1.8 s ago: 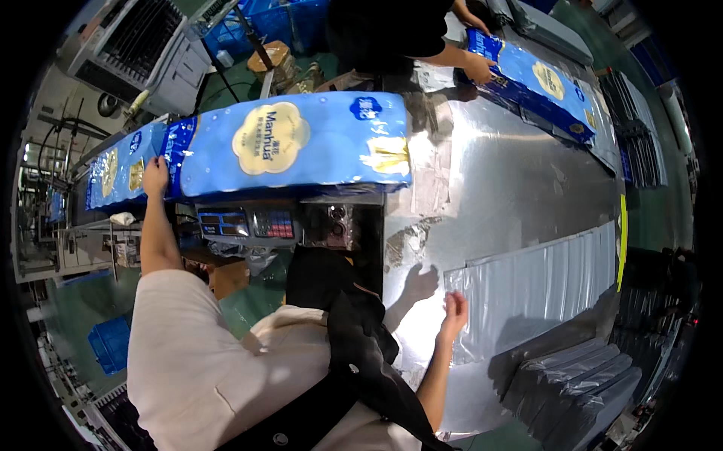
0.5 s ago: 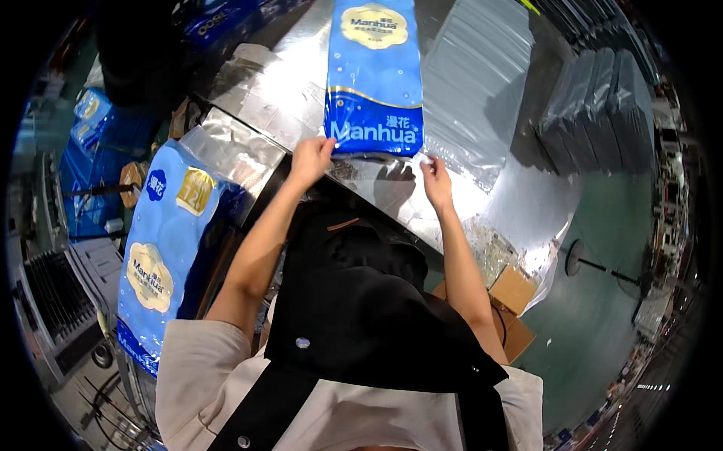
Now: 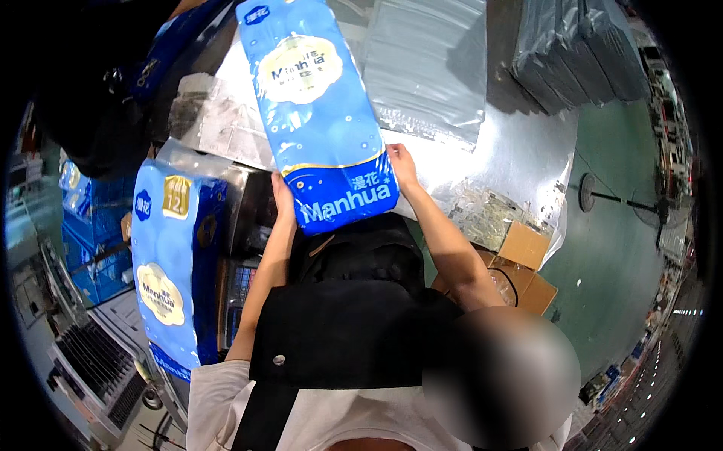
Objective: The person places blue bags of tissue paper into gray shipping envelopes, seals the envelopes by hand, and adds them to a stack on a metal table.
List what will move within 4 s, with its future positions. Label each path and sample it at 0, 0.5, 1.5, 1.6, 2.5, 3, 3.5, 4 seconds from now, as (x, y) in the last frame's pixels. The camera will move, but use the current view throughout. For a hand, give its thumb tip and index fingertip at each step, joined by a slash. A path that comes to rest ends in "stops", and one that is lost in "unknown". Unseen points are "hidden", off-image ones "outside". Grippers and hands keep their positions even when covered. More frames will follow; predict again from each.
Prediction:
blue tissue paper pack: (316, 107) (299, 123) (311, 109) (316, 105) (437, 143) (429, 133) stops
gray shipping envelope: (427, 56) (438, 25) (434, 13) (434, 13) (434, 13) (435, 7) outside (435, 12)
bundle of flat gray envelopes: (427, 62) (438, 28) (433, 8) stops
left hand: (278, 171)/(287, 168) (292, 198)/(292, 191) (308, 184)/(302, 177) (310, 182)/(302, 167) (378, 64)/(380, 65) (407, 42)/(405, 40) (412, 16)/(414, 14) (402, 33)/(398, 35)
right hand: (386, 147)/(385, 151) (408, 110)/(422, 88) (380, 128)/(387, 116) (385, 117)/(376, 118) (480, 105)/(507, 103) (467, 34)/(470, 43) (488, 39)/(492, 26) (484, 69)/(481, 74)

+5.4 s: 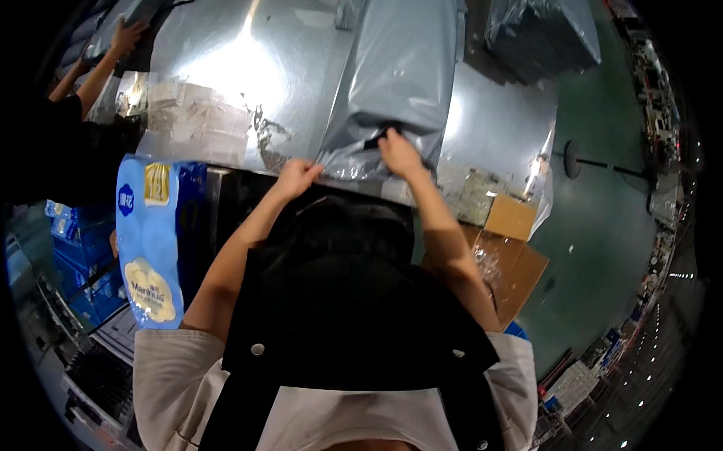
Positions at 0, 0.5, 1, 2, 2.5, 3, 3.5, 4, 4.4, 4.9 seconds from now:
blue tissue paper pack: (156, 259) (156, 259) (156, 259) (156, 259) (156, 259) (156, 259) (156, 259) (156, 259) (144, 93) (225, 60)
gray shipping envelope: (395, 79) (390, 93) (377, 108) (382, 90) (382, 60) (442, 6) hidden hidden hidden hidden
left hand: (322, 168)/(312, 180) (316, 167)/(309, 168) (297, 166)/(292, 169) (292, 159)/(303, 148) (324, 68)/(329, 69) outside/(409, 8) unknown
right hand: (380, 141)/(388, 138) (390, 188)/(394, 178) (352, 194)/(350, 186) (436, 187)/(433, 182) (432, 91)/(430, 88) (527, 66)/(516, 34) unknown

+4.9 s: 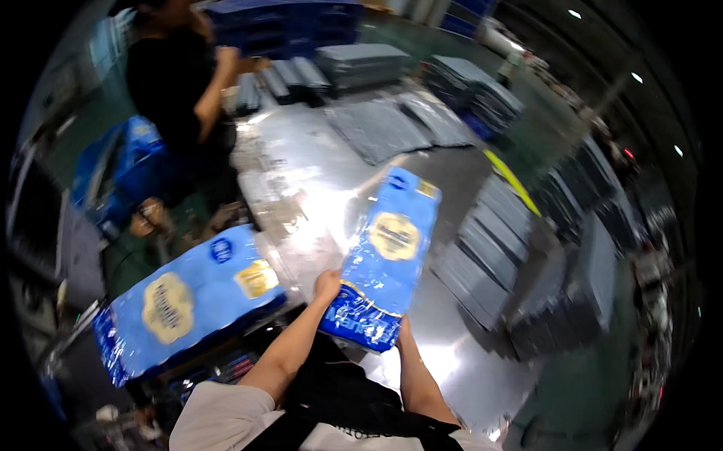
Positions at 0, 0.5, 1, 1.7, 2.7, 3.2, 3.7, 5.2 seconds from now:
blue tissue paper pack: (386, 257) (405, 276) (441, 303) (439, 327) (438, 353) (436, 357) (431, 363) hidden
gray shipping envelope: (486, 250) (486, 250) (486, 250) (486, 250) (476, 267) (491, 268) (492, 287) (449, 345)
left hand: (340, 268)/(335, 276) (368, 275)/(380, 282) (413, 304)/(412, 306) (401, 348)/(400, 331) (453, 272)/(455, 267) (468, 273)/(467, 271) (454, 286)/(456, 284) (355, 372)/(343, 375)
right hand: (401, 304)/(385, 303) (413, 337)/(444, 318) (464, 371)/(473, 348) (465, 315)/(485, 308) (502, 292)/(498, 297) (496, 298)/(495, 304) (503, 329)/(505, 326) (392, 401)/(398, 402)

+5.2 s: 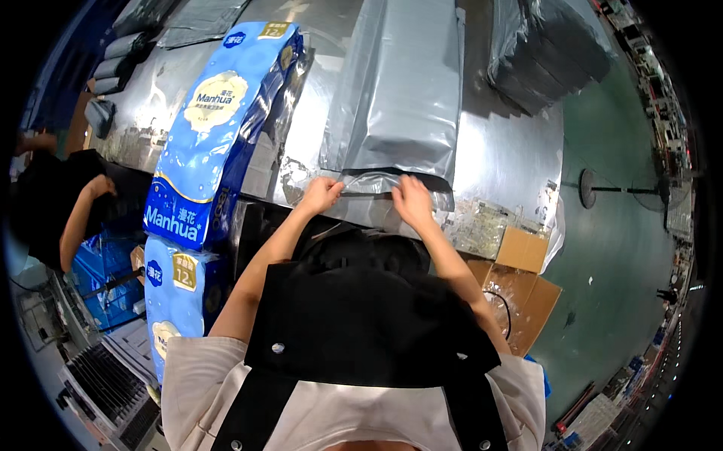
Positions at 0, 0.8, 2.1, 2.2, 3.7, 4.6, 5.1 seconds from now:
gray shipping envelope: (407, 96) (402, 124) (417, 81) (418, 76) (593, 56) hidden hidden
bundle of flat gray envelopes: (341, 113) (341, 113) (341, 113) (341, 113) (341, 113) (381, 122) (408, 20)
left hand: (342, 185)/(337, 197) (337, 175)/(331, 175) (317, 151)/(328, 147) (320, 143)/(326, 139) (536, 20)/(524, 10) (330, 163)/(331, 163) outside
right hand: (395, 187)/(404, 184) (375, 198)/(378, 193) (452, 179)/(449, 173) (450, 172)/(448, 168) (624, 93)/(616, 83) (435, 184)/(430, 183) outside

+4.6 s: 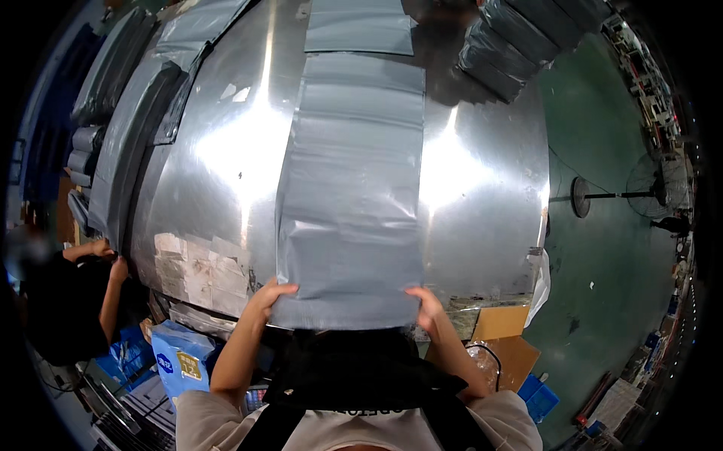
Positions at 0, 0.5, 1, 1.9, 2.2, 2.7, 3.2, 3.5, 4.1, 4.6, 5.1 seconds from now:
bundle of flat gray envelopes: (352, 197) (368, 76) (410, 59) (371, 189) stops
bundle of flat gray envelopes: (358, 25) (358, 25) (358, 25) (358, 25) (358, 25) (379, 38) (360, 36) (351, 38) (412, 82) (362, 199) (348, 201)
left hand: (296, 290)/(299, 279) (282, 58)/(291, 58) unknown
right hand: (405, 291)/(401, 284) (466, 52)/(458, 49) (655, 125)/(645, 103) (434, 221)/(444, 210) (372, 119)/(384, 98) unknown

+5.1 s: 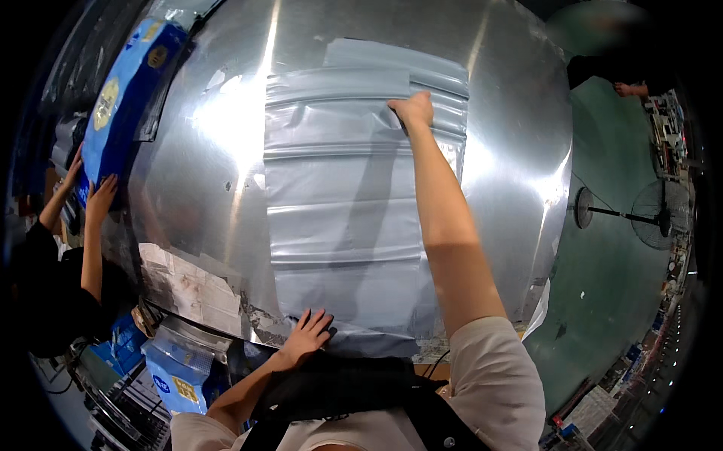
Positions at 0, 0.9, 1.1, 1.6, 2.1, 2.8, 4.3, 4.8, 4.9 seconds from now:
blue tissue paper pack: (181, 383) (181, 383) (181, 383) (181, 383) (181, 383) (181, 383) (314, 367) (348, 412) (337, 448)
bundle of flat gray envelopes: (435, 135) (384, 197) (375, 186) (370, 127) (352, 132) (356, 63) (268, 250) stops
bundle of flat gray envelopes: (345, 209) (380, 204) (371, 192) (364, 122) (347, 123) (342, 68) (268, 250) stops
left hand: (320, 340)/(327, 331) (321, 302)/(301, 286) (314, 296)/(306, 290) (309, 200)/(301, 194) (292, 255)/(285, 250) (318, 147)/(302, 127) (305, 355)/(285, 298) (366, 357)/(337, 304) (356, 381)/(324, 321)
right hand: (398, 101)/(420, 100) (441, 178)/(467, 179) (436, 149)/(441, 149) (449, 31)/(436, 39) (417, 26)/(424, 29) (389, 204)/(401, 170) (401, 397)/(419, 358) (440, 363)/(423, 344) (447, 376)/(429, 352)

